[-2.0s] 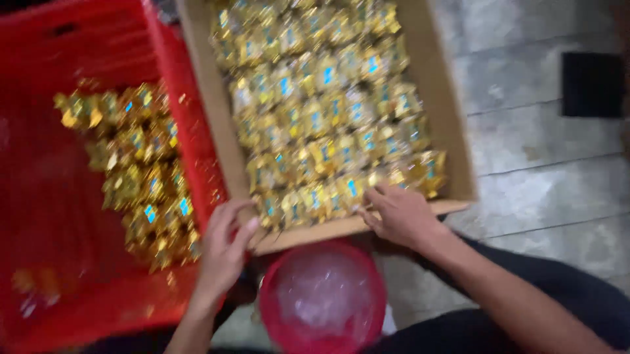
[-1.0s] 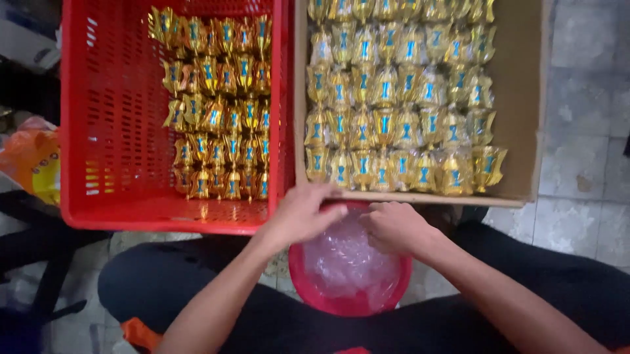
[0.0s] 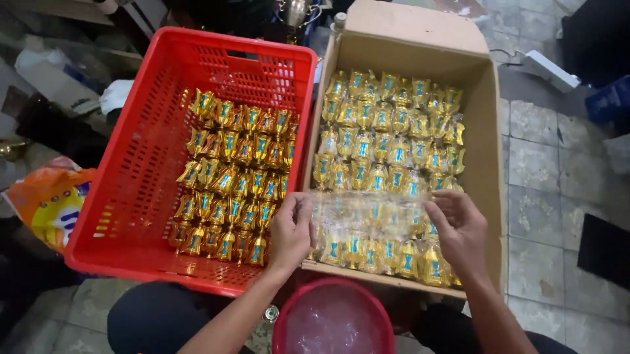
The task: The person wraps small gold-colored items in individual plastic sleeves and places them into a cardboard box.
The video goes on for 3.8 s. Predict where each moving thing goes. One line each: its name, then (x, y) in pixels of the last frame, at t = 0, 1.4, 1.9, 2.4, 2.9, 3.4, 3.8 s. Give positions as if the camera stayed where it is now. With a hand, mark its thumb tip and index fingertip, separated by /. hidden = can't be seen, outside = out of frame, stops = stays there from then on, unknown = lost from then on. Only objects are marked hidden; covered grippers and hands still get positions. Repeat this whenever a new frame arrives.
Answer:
clear plastic sleeve: (369, 214) (361, 220) (360, 223) (366, 217) (362, 205) (363, 246) (357, 250)
left hand: (308, 203)/(318, 207) (306, 197)/(303, 197) (299, 189)/(303, 201) (295, 190)/(301, 199) (295, 193)/(303, 194) (366, 293)/(357, 201) (359, 282)/(351, 203)
right hand: (424, 208)/(431, 197) (414, 236)/(416, 225) (394, 264)/(391, 226) (403, 247)/(402, 211) (414, 234)/(407, 219) (379, 275)/(370, 268) (372, 281)/(368, 273)

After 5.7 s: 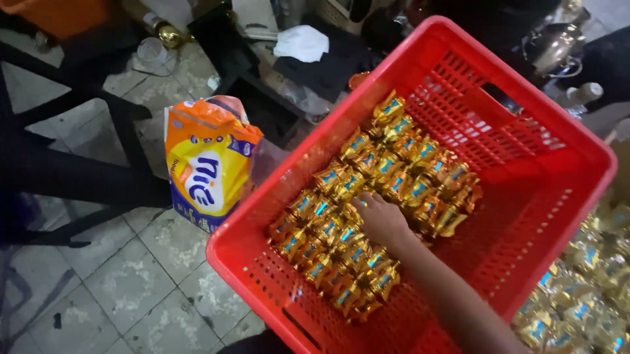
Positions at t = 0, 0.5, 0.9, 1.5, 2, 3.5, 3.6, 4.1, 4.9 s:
small gold trophy cup with blue label: (368, 204) (366, 202) (559, 316) outside outside outside outside outside outside
right hand: (367, 227)/(355, 202) (362, 219)/(359, 204) (564, 352)/(584, 296) outside outside outside outside outside outside

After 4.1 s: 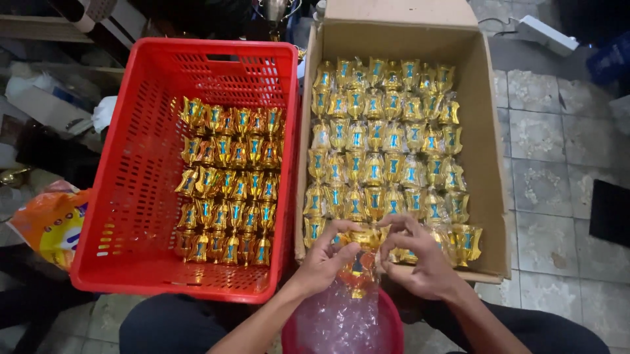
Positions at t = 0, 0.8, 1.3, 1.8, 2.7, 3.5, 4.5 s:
small gold trophy cup with blue label: (360, 260) (371, 263) (370, 238) (366, 240) (352, 238) (352, 244) (337, 247)
clear plastic sleeve: (358, 282) (375, 276) (370, 239) (366, 240) (359, 216) (356, 239) (337, 245)
left hand: (358, 248)/(359, 232) (350, 242)/(350, 243) (345, 241)/(347, 244) (334, 249)/(336, 223) (365, 255)/(350, 233) (342, 231)/(333, 224) (323, 239)/(322, 237)
right hand: (383, 267)/(385, 263) (388, 236)/(392, 242) (402, 233)/(402, 238) (405, 250)/(403, 247) (374, 266)/(372, 236) (367, 263)/(361, 243) (349, 266)/(347, 250)

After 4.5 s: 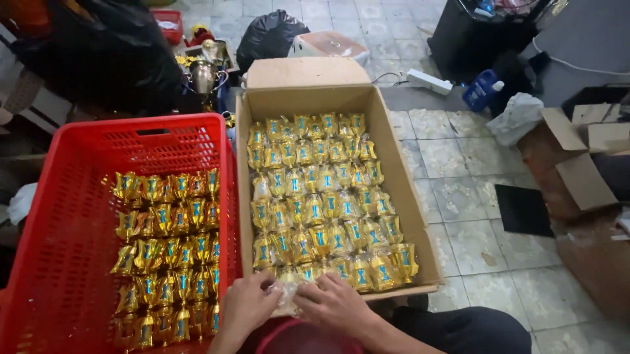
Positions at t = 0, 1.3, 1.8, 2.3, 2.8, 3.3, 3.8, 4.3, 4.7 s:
small gold trophy cup with blue label: (286, 295) (294, 303) (289, 286) (289, 287) (284, 287) (282, 282) (299, 291) (291, 290) (295, 297)
clear plastic sleeve: (286, 293) (293, 294) (295, 280) (294, 281) (290, 280) (285, 276) (298, 286) (294, 288) (298, 296)
left hand: (273, 291)/(273, 289) (289, 287)/(285, 280) (304, 306)/(278, 256) (300, 291)/(285, 264) (297, 283)/(286, 267) (291, 279)/(282, 263) (300, 293)/(298, 271) (312, 292)/(294, 267) (311, 308)/(298, 263)
right hand: (300, 311)/(295, 295) (304, 302)/(308, 300) (294, 298)/(297, 283) (295, 305)/(293, 282) (292, 309)/(288, 280) (288, 305)/(285, 280) (312, 282)/(309, 276) (310, 279)/(302, 273) (316, 291)/(299, 275)

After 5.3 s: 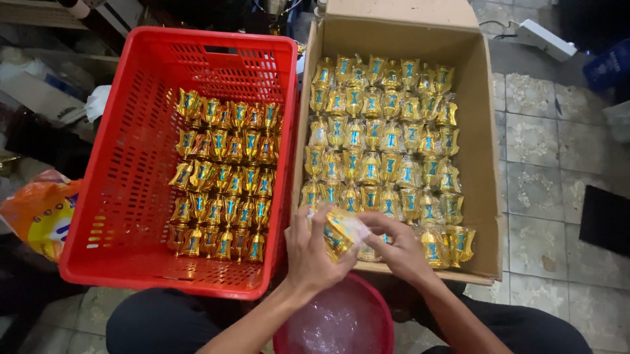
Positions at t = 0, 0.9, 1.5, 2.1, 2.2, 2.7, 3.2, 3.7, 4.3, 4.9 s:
small gold trophy cup with blue label: (338, 234) (345, 251) (341, 240) (339, 243) (339, 243) (343, 241) (394, 222) (422, 219) (433, 216) (431, 215)
clear plastic sleeve: (343, 233) (348, 250) (345, 240) (343, 243) (343, 243) (346, 240) (394, 222) (422, 218) (433, 216) (431, 215)
left hand: (356, 248)/(331, 204) (352, 274)/(352, 221) (356, 260)/(338, 216) (355, 267)/(344, 208) (357, 266)/(343, 204) (360, 261)/(332, 206) (364, 255)/(334, 211) (359, 254)/(344, 221) (355, 247)/(344, 220) (357, 245)/(347, 222)
right hand: (365, 238)/(359, 219) (361, 237)/(365, 244) (370, 237)/(374, 242) (361, 239)/(363, 240) (363, 241)/(361, 232) (373, 247)/(362, 226) (400, 250)/(400, 213) (415, 232)/(403, 214) (426, 232)/(407, 220) (413, 229)/(419, 219)

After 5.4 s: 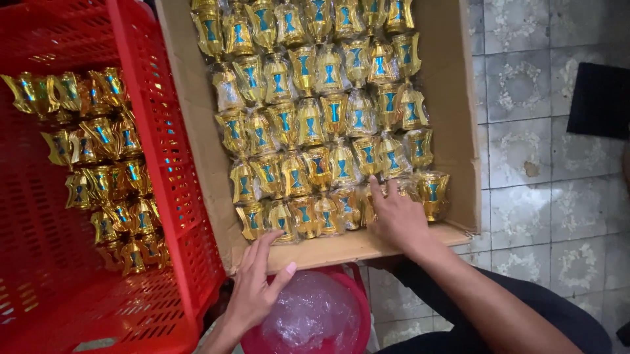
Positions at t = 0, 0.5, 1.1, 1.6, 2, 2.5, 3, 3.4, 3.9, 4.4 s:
small gold trophy cup with blue label: (379, 206) (372, 218) (341, 306) stops
clear plastic sleeve: (379, 206) (372, 218) (341, 306) stops
clear plastic sleeve: hidden hidden hidden (345, 311) (320, 303) (283, 236) (265, 233) (229, 254) (238, 243) (267, 248)
left hand: (292, 267)/(282, 233) (295, 281)/(290, 251) (253, 314)/(256, 296) (253, 317)/(258, 304) (277, 309)/(262, 265) (218, 262)/(217, 263) (249, 262)/(243, 264) (269, 296)/(269, 289) (264, 284)/(270, 277) (260, 257)/(259, 266)
right hand: (376, 222)/(375, 174) (367, 225)/(366, 186) (350, 290)/(356, 283) (356, 291)/(365, 287) (340, 287)/(341, 294) (379, 212)/(374, 215) (271, 290)/(266, 277) (257, 301)/(246, 282) (270, 290)/(254, 286) (281, 265)/(274, 258)

